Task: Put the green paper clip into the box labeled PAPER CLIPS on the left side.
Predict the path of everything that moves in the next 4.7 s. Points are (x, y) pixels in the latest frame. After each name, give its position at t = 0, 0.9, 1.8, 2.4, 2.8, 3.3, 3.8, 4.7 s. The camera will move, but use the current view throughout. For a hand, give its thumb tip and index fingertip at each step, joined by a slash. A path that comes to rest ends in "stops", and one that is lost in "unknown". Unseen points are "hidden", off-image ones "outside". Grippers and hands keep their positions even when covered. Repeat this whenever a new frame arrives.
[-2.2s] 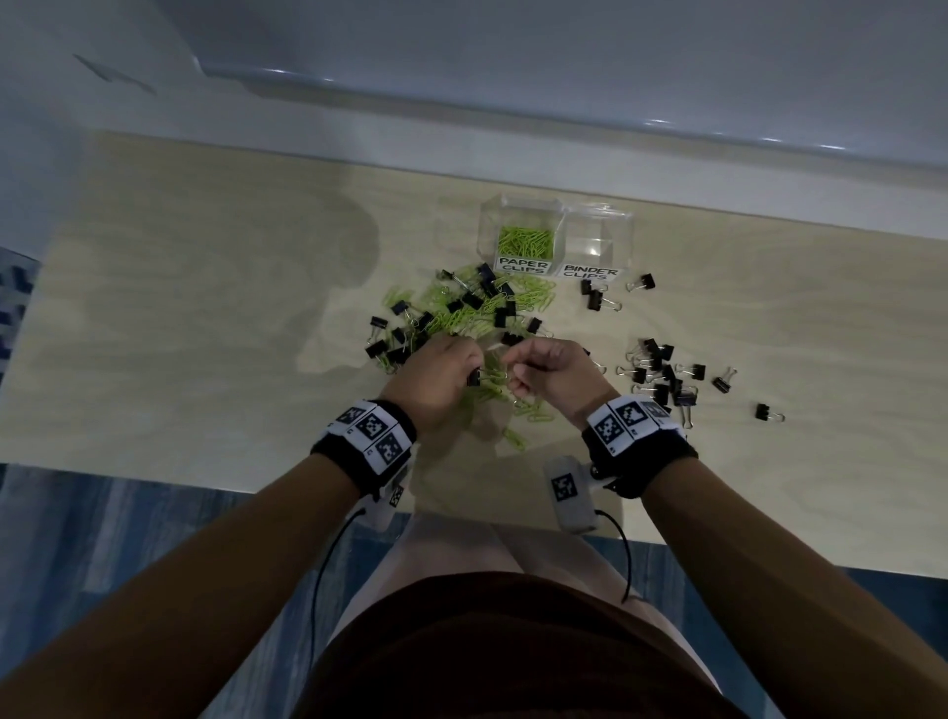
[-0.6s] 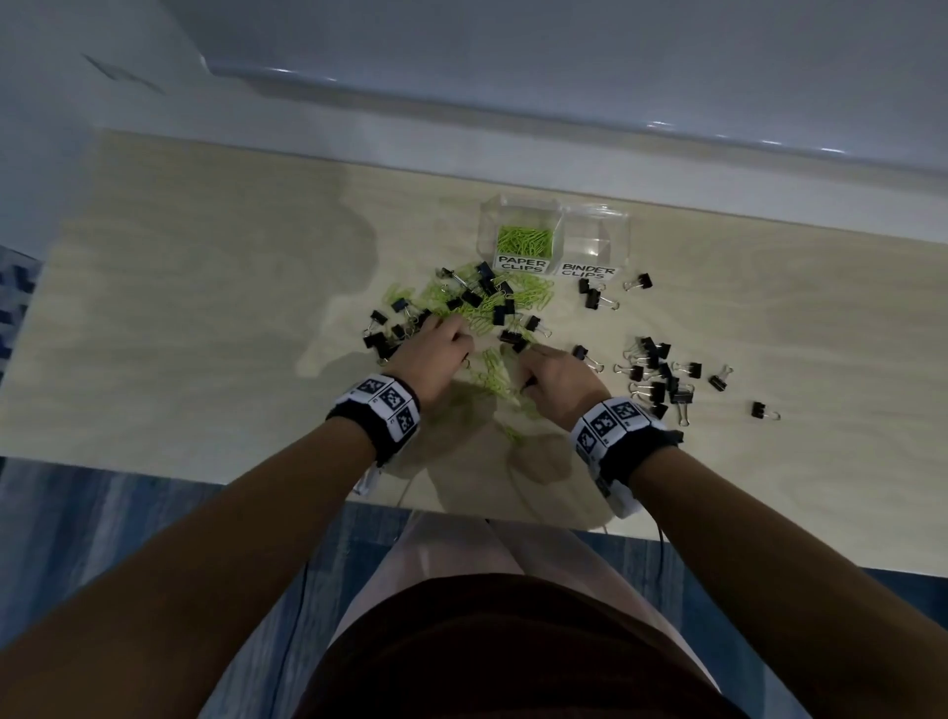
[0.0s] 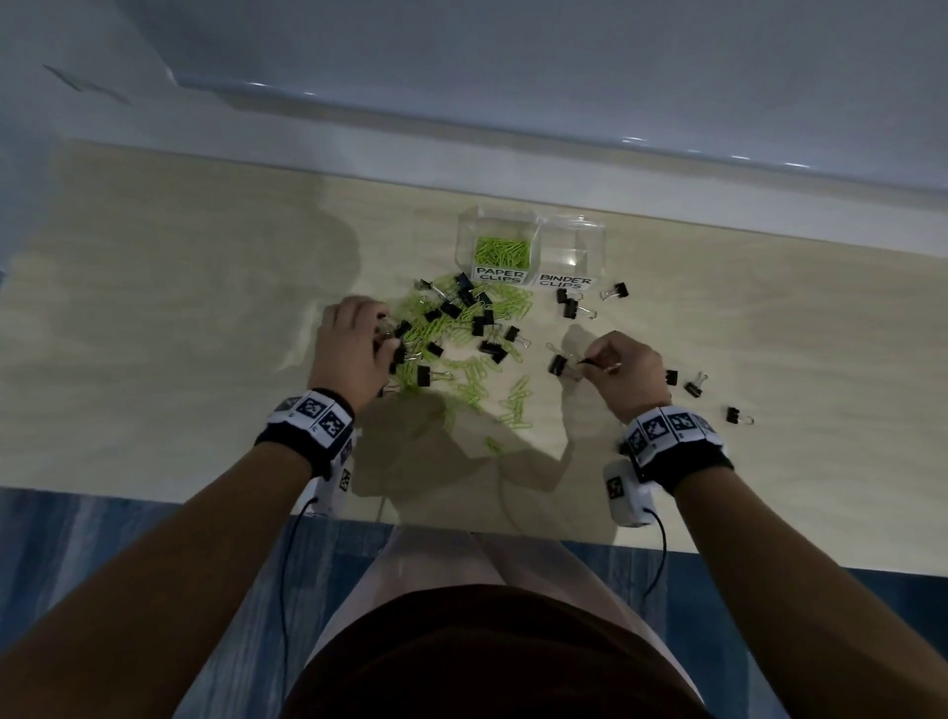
bunch of green paper clips: hidden hidden hidden hidden hidden (461, 383) (485, 391) (510, 381)
black binder clip: (590, 362) (623, 368) hidden hidden hidden hidden hidden hidden
black binder clip: (512, 334) (512, 334) (512, 334) (513, 332) (564, 333) hidden hidden hidden
left hand: (392, 338)/(384, 312) (477, 356)/(474, 349) (476, 328)/(480, 305) (448, 310)/(448, 281) (483, 322)/(503, 308) (421, 320)/(432, 296) (457, 434)/(455, 375) (483, 364)/(483, 360)
right hand: (585, 369)/(591, 361) (610, 365)/(604, 364) (502, 370)/(509, 369) (516, 339)/(510, 329) (561, 337)/(560, 332) (531, 329)/(497, 296) (523, 428)/(513, 371) (538, 367)/(527, 363)

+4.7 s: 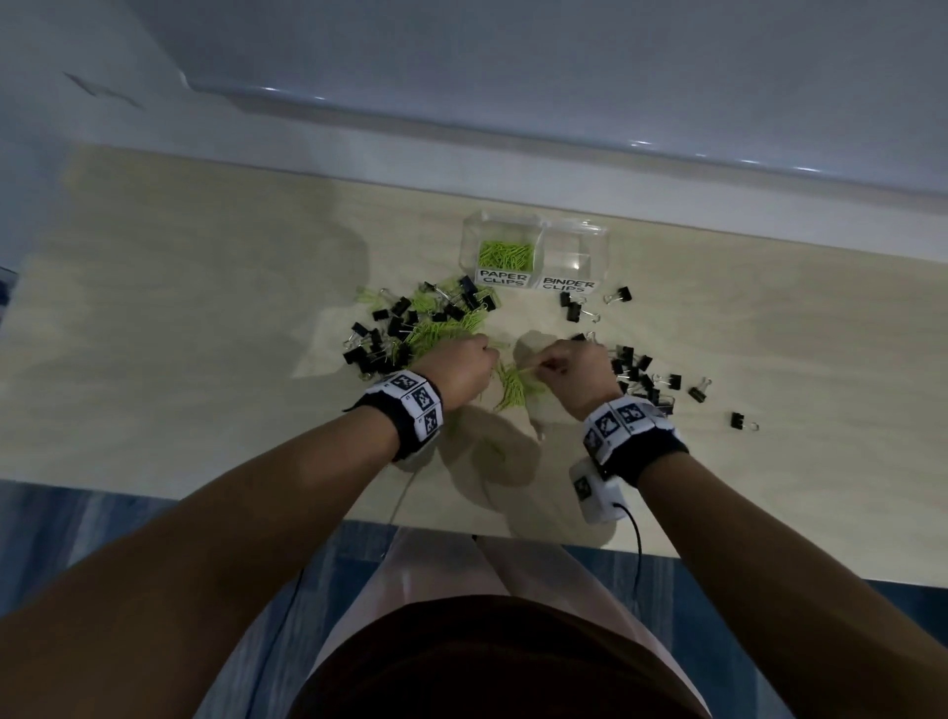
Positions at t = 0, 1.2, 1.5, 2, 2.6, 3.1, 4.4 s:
bunch of green paper clips: (512, 384) (505, 385) (504, 392) (506, 382) (514, 237) hidden hidden
left hand: (486, 366)/(486, 362) (479, 413)/(495, 369) (499, 445)/(485, 387) (485, 378)/(486, 370) (494, 228)/(495, 231) (402, 326)/(407, 321) (381, 384)/(387, 354)
right hand: (540, 370)/(529, 366) (528, 402)/(514, 371) (524, 414)/(504, 378) (528, 389)/(522, 386) (530, 235)/(530, 224) (513, 348)/(503, 345) (583, 352)/(585, 354)

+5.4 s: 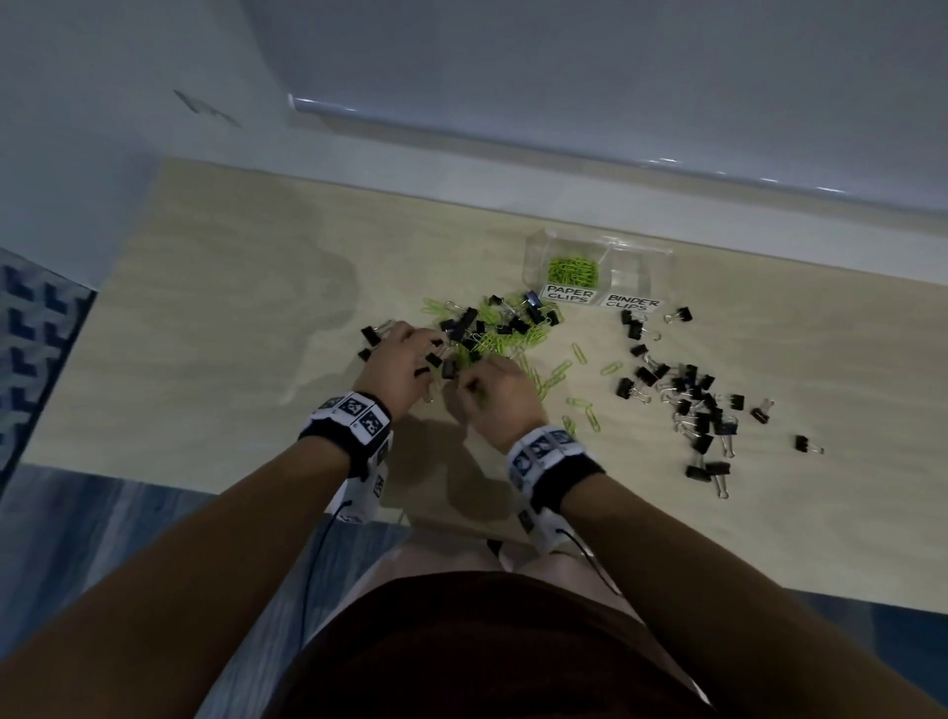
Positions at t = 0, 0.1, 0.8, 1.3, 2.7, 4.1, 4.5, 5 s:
black binder clip: (510, 364) (510, 364) (512, 363) (550, 349) (648, 366) hidden hidden hidden
left hand: (428, 374)/(439, 337) (422, 375)/(430, 337) (406, 386)/(425, 361) (401, 358)/(407, 348) (429, 351)/(436, 335) (439, 337)/(453, 324) (391, 337)/(389, 320) (464, 325)/(487, 302)
right hand: (465, 387)/(467, 394) (516, 375)/(516, 374) (519, 369)/(510, 359) (553, 350)/(541, 349) (635, 356)/(637, 352) (604, 355)/(613, 341) (505, 307)/(488, 289) (620, 355)/(613, 350)

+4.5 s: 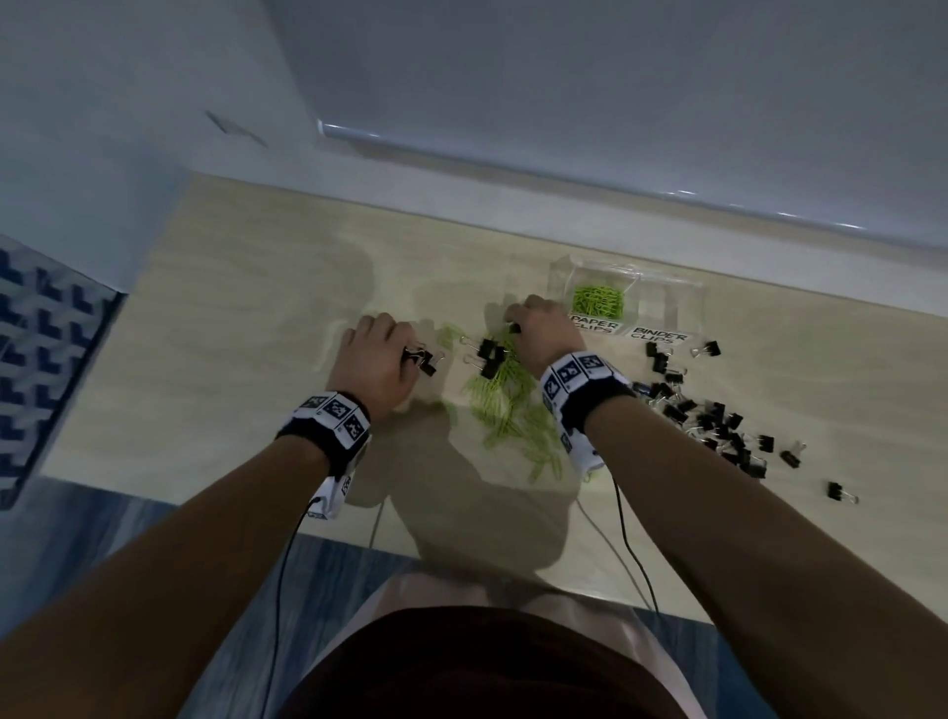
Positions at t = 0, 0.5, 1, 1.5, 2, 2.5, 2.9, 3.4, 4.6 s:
bunch of green paper clips: (511, 403) (511, 403) (511, 403) (511, 403) (511, 403) (511, 403) (511, 403) (511, 403) (530, 408)
left hand: (409, 363)/(407, 345) (484, 352)/(508, 329) (420, 340)/(429, 323) (487, 378)/(480, 363) (476, 339)/(481, 315) (459, 331)/(464, 314) (448, 354)/(455, 339) (446, 411)/(450, 373) (513, 437)/(518, 368)
right hand: (526, 335)/(509, 315) (645, 390)/(637, 385) (541, 364)/(539, 350) (523, 360)/(531, 357) (649, 386)/(650, 389) (568, 390)/(556, 369) (628, 390)/(628, 377) (578, 429)/(573, 405) (522, 441)/(540, 383)

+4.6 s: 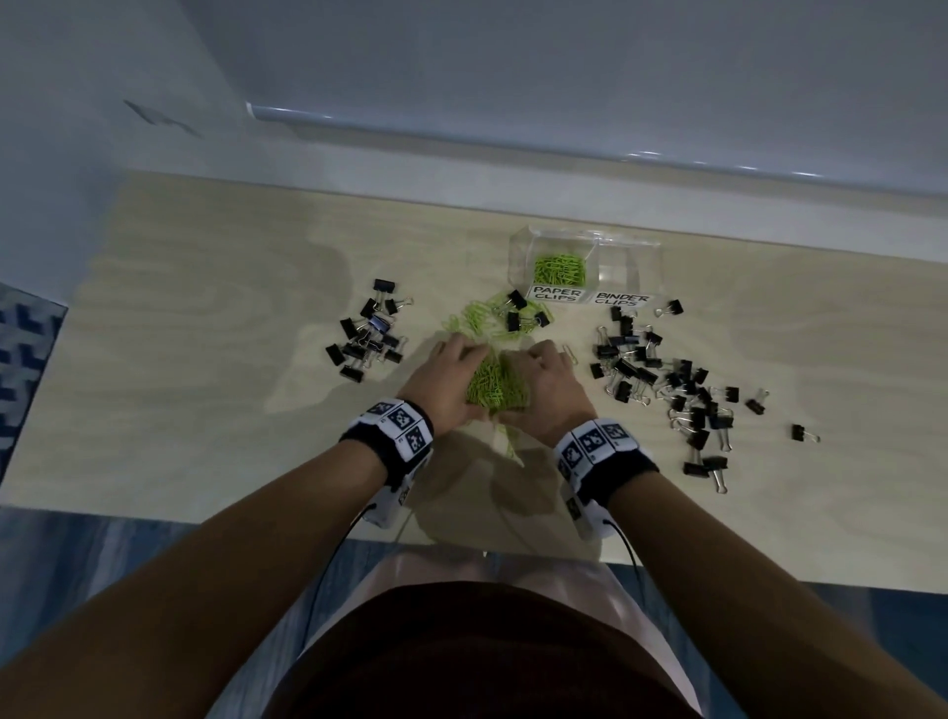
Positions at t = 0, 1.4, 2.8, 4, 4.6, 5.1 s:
bunch of green paper clips: (496, 383) (508, 368) (508, 368) (522, 370) (574, 257) hidden
black binder clip: (517, 299) (518, 296) (419, 302) (419, 302) (419, 302) hidden
left hand: (487, 414)/(486, 345) (511, 293)/(516, 286) (466, 319)/(488, 290) (500, 367)/(502, 359) (558, 252)/(560, 255) (469, 328)/(469, 312)
right hand: (496, 417)/(509, 358) (567, 312)/(546, 305) (560, 341)/(553, 308) (555, 383)/(546, 371) (582, 259)/(570, 248) (549, 355)/(534, 324)

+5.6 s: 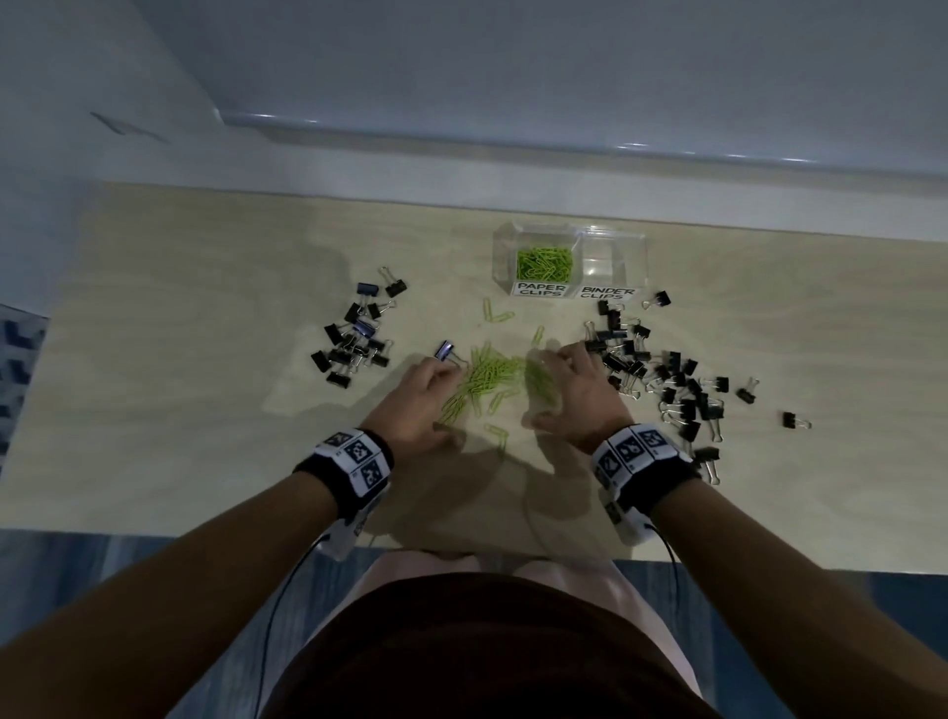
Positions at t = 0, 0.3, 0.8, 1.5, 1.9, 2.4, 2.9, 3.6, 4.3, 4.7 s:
bunch of green paper clips: (490, 377) (499, 378) (519, 372) (560, 257) hidden hidden hidden hidden hidden hidden
bunch of green paper clips: hidden hidden hidden hidden (495, 370) (495, 370) (516, 377) (567, 266) hidden hidden
black binder clip: (444, 351) (444, 351) hidden hidden (451, 349) (414, 344) stops
left hand: (469, 434)/(463, 363) (491, 401)/(492, 343) (498, 361)/(500, 357) (550, 247)/(555, 240) (443, 354)/(452, 344) (455, 424)/(449, 368) (502, 381)/(508, 355) (513, 331)/(510, 328) (502, 428)/(524, 351) (526, 412)/(520, 370)
right hand: (528, 419)/(539, 356) (504, 405)/(497, 354) (548, 374)/(539, 367) (581, 270)/(574, 252) (504, 345)/(482, 314) (541, 390)/(531, 337) (531, 390)/(515, 367) (559, 264)/(557, 264) (553, 430)/(550, 387) (544, 413)/(537, 385)

